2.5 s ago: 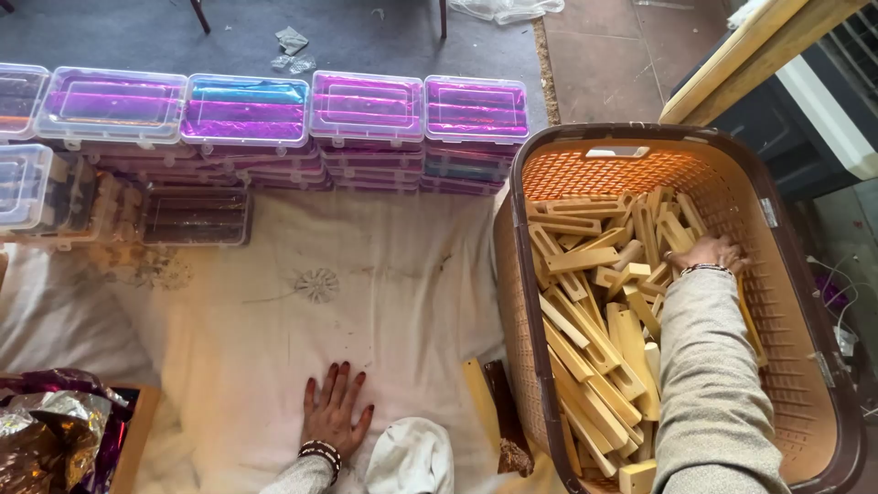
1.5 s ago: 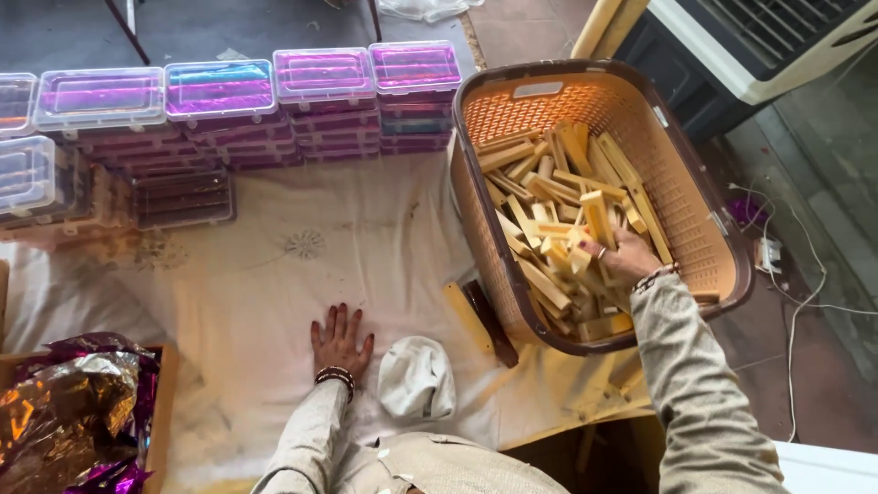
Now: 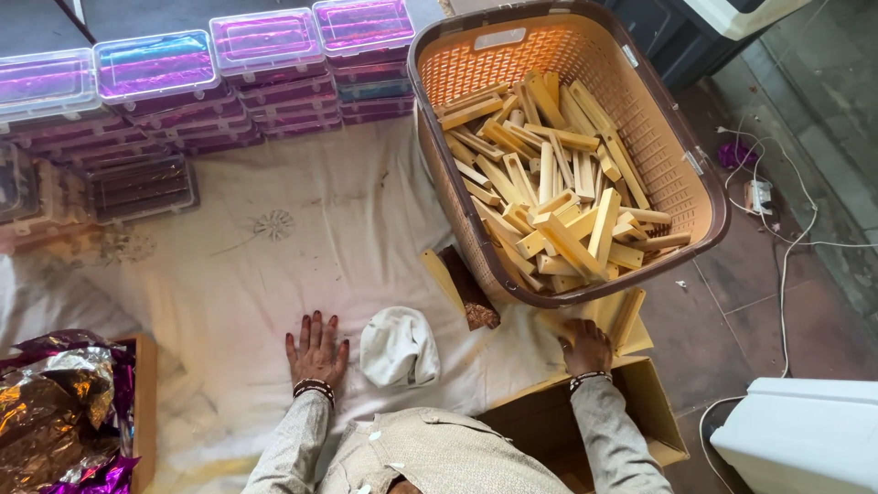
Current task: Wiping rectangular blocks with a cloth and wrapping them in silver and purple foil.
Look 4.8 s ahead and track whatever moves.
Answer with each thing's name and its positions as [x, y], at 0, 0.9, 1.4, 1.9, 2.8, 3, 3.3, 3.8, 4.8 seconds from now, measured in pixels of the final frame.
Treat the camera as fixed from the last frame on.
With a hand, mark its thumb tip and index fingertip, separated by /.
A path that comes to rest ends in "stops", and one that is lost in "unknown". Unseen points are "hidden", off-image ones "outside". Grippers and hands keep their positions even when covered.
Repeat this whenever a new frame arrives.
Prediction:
slotted yellow block: hidden hidden hidden hidden hidden hidden hidden [546, 200] [424, 270]
slotted yellow block: hidden [575, 245] [544, 265] [502, 258] [439, 247] stops
right hand: [560, 339]/[569, 322] [569, 274]/[589, 223] [530, 277]/[550, 259] [403, 292]/[404, 257] [601, 224]/[601, 208] [566, 226]/[595, 200] [558, 246]/[584, 201] [546, 232]/[556, 208] [538, 243]/[566, 207]

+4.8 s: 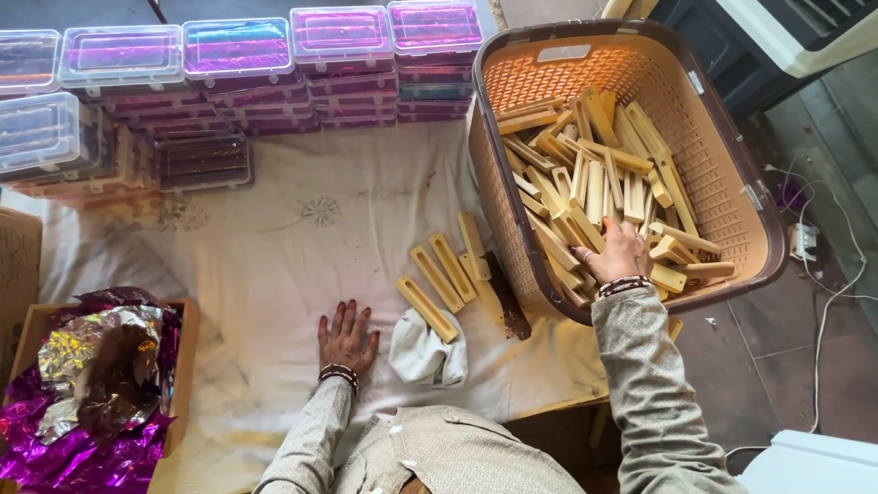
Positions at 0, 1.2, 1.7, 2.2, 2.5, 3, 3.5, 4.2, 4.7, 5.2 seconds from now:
white wiping cloth: [427, 351] [427, 351] [418, 350] [426, 366] [419, 360] [438, 334] [391, 369] [362, 287] [365, 276] [295, 378]
slotted yellow block: hidden hidden hidden hidden [407, 281] [320, 337] [319, 346] [341, 349] [334, 333] [365, 313]
slotted yellow block: hidden hidden hidden hidden [399, 265] [319, 311] [313, 321] stops
left hand: [373, 335]/[366, 308] [377, 332]/[369, 306] [411, 285]/[432, 260] [429, 282]/[433, 272] [406, 300]/[385, 273] [319, 361]/[297, 332] [309, 371]/[295, 353] [339, 353]/[355, 358] [344, 339]/[341, 313] [346, 344]/[358, 347]
right hand: [577, 255]/[609, 223] [428, 318]/[432, 301] [441, 370]/[432, 352] [450, 372]/[431, 347] [442, 378]/[427, 354] [446, 336]/[438, 328] [402, 381]/[402, 356] [378, 276]/[387, 279] [361, 269]/[351, 280] [290, 358]/[302, 347]

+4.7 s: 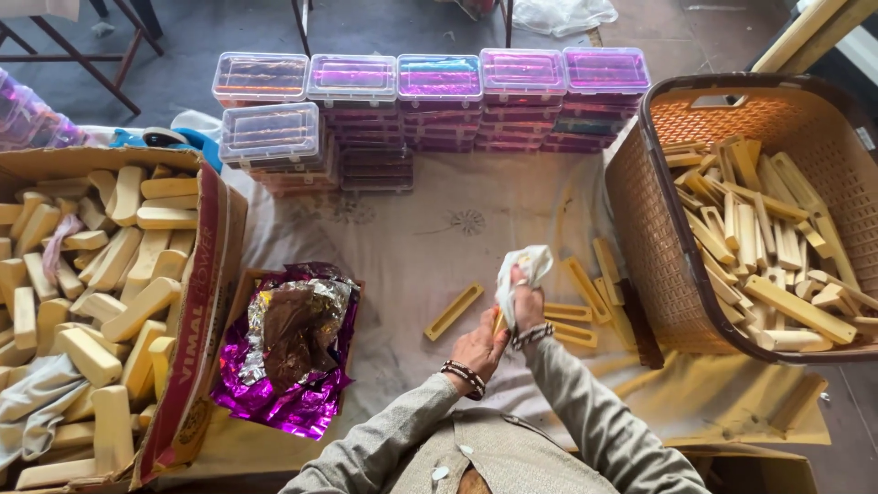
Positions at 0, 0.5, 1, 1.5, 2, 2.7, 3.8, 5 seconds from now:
white wiping cloth: [523, 274] [484, 353] [505, 323] [568, 285] [519, 340] [535, 286] [554, 282] [506, 314]
slotted yellow block: [501, 321] [518, 308] [514, 293] [492, 305] [461, 269] stops
slotted yellow block: [453, 312] [453, 312] [453, 312] [453, 312] [462, 306] [497, 312] [510, 302] [512, 298]
left hand: [502, 329]/[495, 306] [491, 337]/[497, 342] [499, 338]/[497, 318] [484, 334]/[476, 316] [452, 329]/[440, 319] [485, 317]/[492, 337] [498, 331]/[499, 331] [491, 328]/[499, 324]
right hand: [520, 267]/[504, 277] [476, 335]/[486, 326] [516, 315]/[506, 313] [574, 263]/[562, 275] [519, 322]/[510, 332] [516, 293]/[517, 292] [563, 282]/[558, 282] [512, 317]/[521, 297]

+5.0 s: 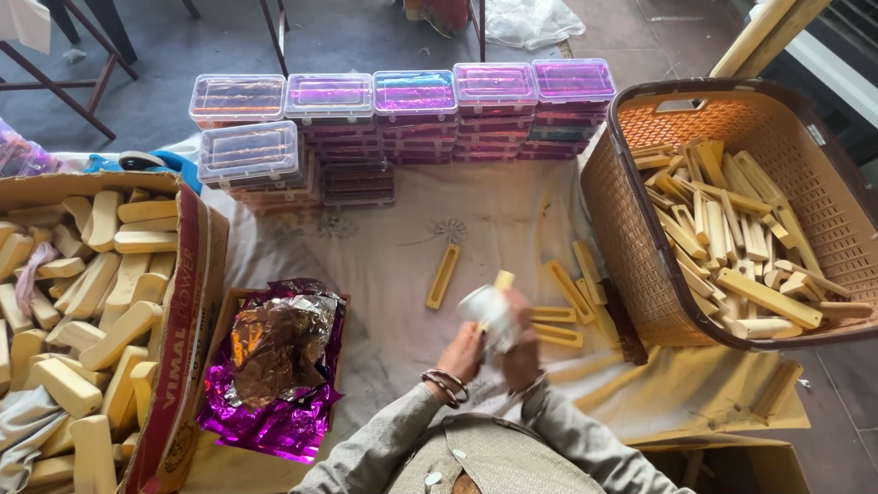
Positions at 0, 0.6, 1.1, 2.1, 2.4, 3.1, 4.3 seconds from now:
white wiping cloth: [490, 314] [496, 313] [484, 323] [488, 333] [498, 332] [509, 346] [504, 337]
slotted yellow block: [497, 299] [494, 307] [490, 326] [461, 319] [443, 308] [395, 296] [395, 296]
slotted yellow block: [556, 336] [556, 336] [556, 336] [556, 336] [556, 336] [502, 345] [501, 325]
left hand: [478, 330]/[486, 326] [488, 342]/[483, 328] [474, 326]/[462, 327] [438, 299]/[443, 296] [402, 291]/[401, 289] [464, 351]/[458, 324] [494, 348]/[483, 333]
right hand: [496, 317]/[504, 297] [499, 311]/[485, 307] [482, 314]/[475, 324] [469, 348]/[481, 330] [490, 344]/[504, 337] [512, 362]/[509, 340] [508, 316]/[493, 314]

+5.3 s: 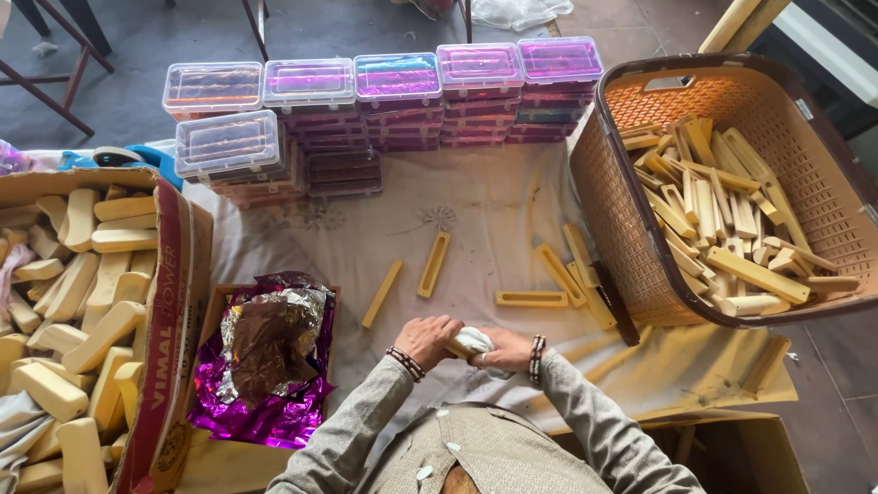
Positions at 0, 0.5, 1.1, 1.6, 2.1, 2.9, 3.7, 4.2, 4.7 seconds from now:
white wiping cloth: [475, 342] [526, 295] [472, 328] [481, 315] [475, 328] [491, 339] [551, 286] [513, 325] [501, 344]
slotted yellow block: [458, 347] [412, 283] [397, 291] stops
slotted yellow block: [531, 298] [512, 298] [452, 341] [480, 342] [479, 293] [476, 307] [421, 285] [402, 285] [402, 285]
slotted yellow block: [560, 276] [560, 276] [560, 276] [560, 276] [560, 276] [560, 276] [550, 266] [493, 309] [477, 360]
left hand: [459, 354]/[458, 326] [404, 310]/[389, 287] [462, 354]/[451, 331] [482, 328]/[481, 354] [465, 316]/[460, 312] [460, 327]/[463, 306] [398, 300]/[395, 287] [444, 330]/[438, 303] [463, 380]/[459, 348]
right hand: [472, 363]/[462, 346] [536, 311]/[531, 279] [479, 336]/[474, 314] [483, 313]/[484, 310] [470, 313]/[458, 311] [475, 329]/[473, 322] [558, 304]/[562, 277] [523, 335]/[520, 317] [503, 356]/[490, 341]

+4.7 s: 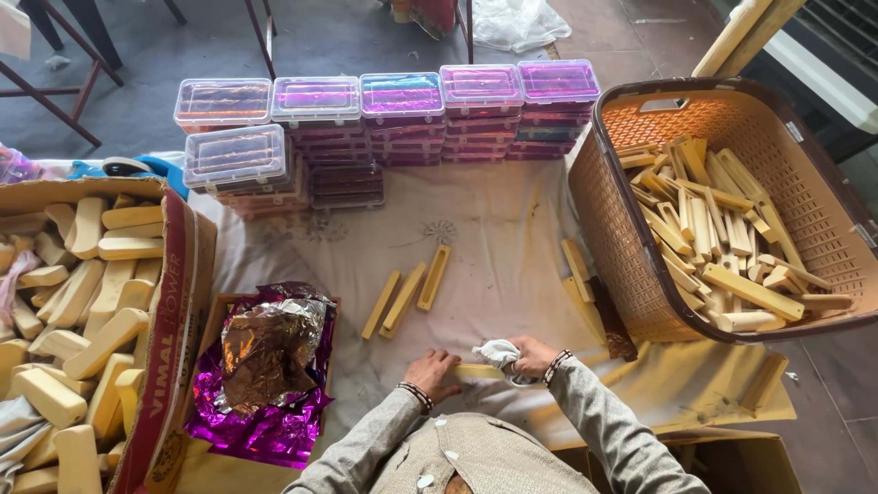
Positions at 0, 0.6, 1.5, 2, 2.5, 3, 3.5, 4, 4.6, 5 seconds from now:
white wiping cloth: [499, 355] [468, 353] [538, 293] [576, 283] [577, 290] [503, 342] [509, 320] [502, 309] [518, 301] [468, 345]
slotted yellow block: [476, 370] [512, 336] [497, 330] [394, 294] [382, 301] stops
slotted yellow block: [578, 270] [578, 270] [578, 270] [569, 261] [560, 270] [476, 320] [483, 339] [485, 350] [491, 332] [501, 335]
left hand: [462, 391]/[458, 358] [473, 346]/[479, 353] [480, 354]/[476, 341] [392, 319]/[384, 302] [432, 337]/[429, 323] [458, 353]/[451, 295] [469, 358]/[469, 348] [474, 353]/[482, 354] [479, 343]/[480, 331] [475, 354]/[483, 350]
right hand: [501, 367]/[488, 352] [465, 352]/[464, 337] [529, 287]/[536, 284] [573, 308]/[589, 283] [576, 310]/[590, 289] [510, 350]/[510, 322] [498, 326]/[506, 311] [506, 306]/[507, 310] [512, 294]/[509, 295] [469, 341]/[470, 333]

